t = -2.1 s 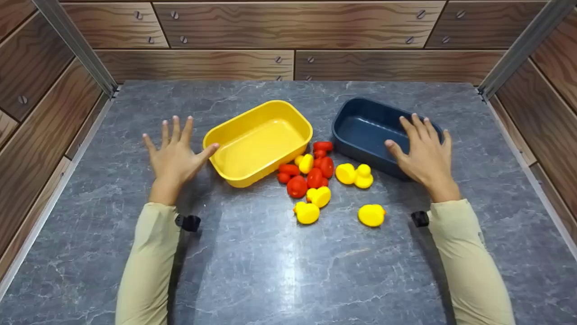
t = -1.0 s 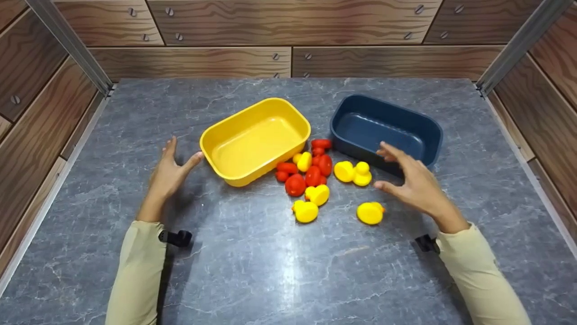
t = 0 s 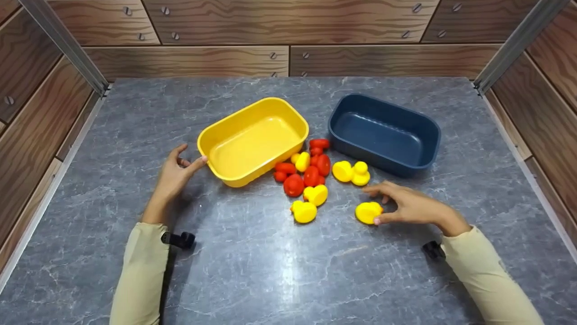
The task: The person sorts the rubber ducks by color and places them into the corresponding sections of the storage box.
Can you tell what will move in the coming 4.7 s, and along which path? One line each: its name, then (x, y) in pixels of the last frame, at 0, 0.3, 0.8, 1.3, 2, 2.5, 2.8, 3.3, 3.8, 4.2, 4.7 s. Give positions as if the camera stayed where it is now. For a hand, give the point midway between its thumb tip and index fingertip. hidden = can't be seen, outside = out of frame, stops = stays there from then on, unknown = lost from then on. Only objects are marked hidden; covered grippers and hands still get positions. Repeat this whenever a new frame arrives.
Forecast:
yellow rubber duck: (368, 213) (368, 213) (368, 213) (368, 208) (341, 171) (308, 145) (293, 136) (272, 131) (250, 160) stops
right hand: (373, 209) (372, 213) (372, 217) (374, 211) (350, 178) (318, 152) (303, 142) (283, 138) (278, 133) (281, 134) (285, 144)

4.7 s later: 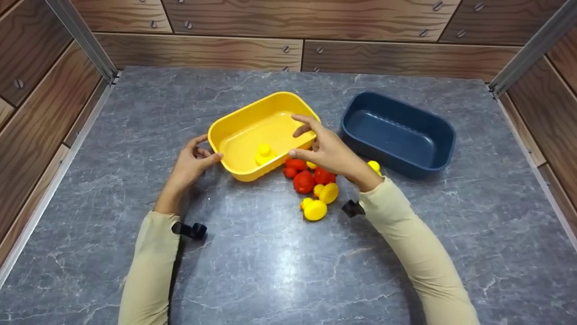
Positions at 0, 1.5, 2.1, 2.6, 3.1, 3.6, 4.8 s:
yellow rubber duck: (314, 209) (314, 209) (314, 209) (314, 209) (312, 211) (312, 210) (311, 158)
right hand: (298, 140) (321, 204) (326, 212) (322, 212) (325, 212) (325, 211) (324, 164)

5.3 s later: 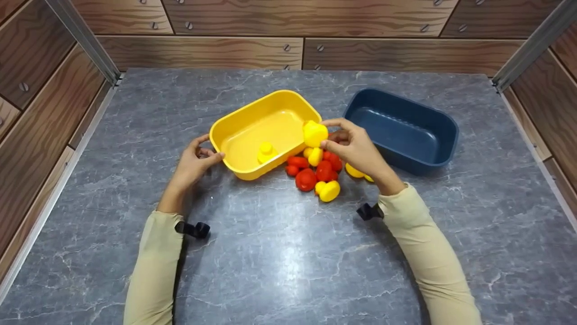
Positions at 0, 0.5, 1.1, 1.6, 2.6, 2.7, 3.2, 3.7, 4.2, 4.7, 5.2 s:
yellow rubber duck: (315, 134) (312, 122) (300, 122) (298, 122) (293, 120) stops
right hand: (328, 141) (324, 130) (313, 129) (311, 128) (319, 148) (319, 154) (326, 177) (334, 185) (337, 191) stops

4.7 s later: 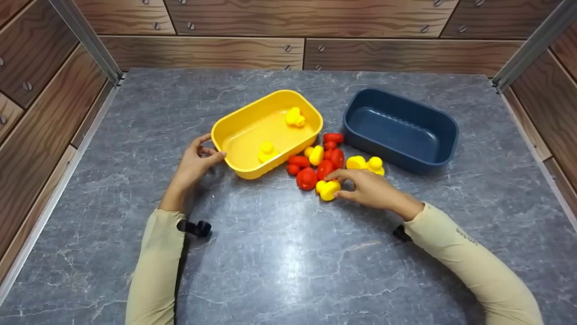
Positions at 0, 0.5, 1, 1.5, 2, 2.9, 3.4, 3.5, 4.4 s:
yellow rubber duck: (328, 190) (327, 191) (328, 190) (329, 173) (315, 153) (307, 121) (298, 117) (296, 116) (279, 131)
right hand: (337, 192) (338, 194) (339, 193) (341, 176) (328, 158) (317, 127) (310, 124) (309, 123) (316, 127)

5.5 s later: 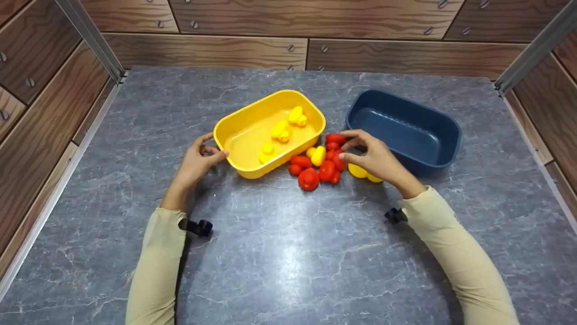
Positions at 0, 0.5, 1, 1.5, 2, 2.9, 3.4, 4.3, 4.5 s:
yellow rubber duck: (357, 170) (357, 170) (357, 170) (358, 166) (357, 167) (362, 151) (354, 135) (329, 115) (326, 111)
right hand: (346, 151) (355, 161) (357, 169) (360, 170) (363, 172) (367, 157) (359, 140) (335, 120) (332, 116)

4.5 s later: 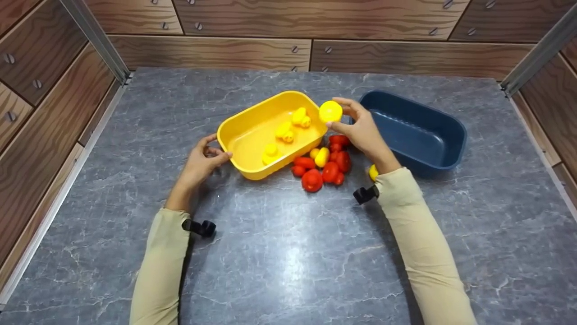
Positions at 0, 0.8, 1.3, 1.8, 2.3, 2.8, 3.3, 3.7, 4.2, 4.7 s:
yellow rubber duck: (330, 112) (315, 113) (301, 138) stops
right hand: (336, 117) (322, 119) (327, 117) (347, 123) (364, 151) (376, 167) (381, 172) (384, 176) stops

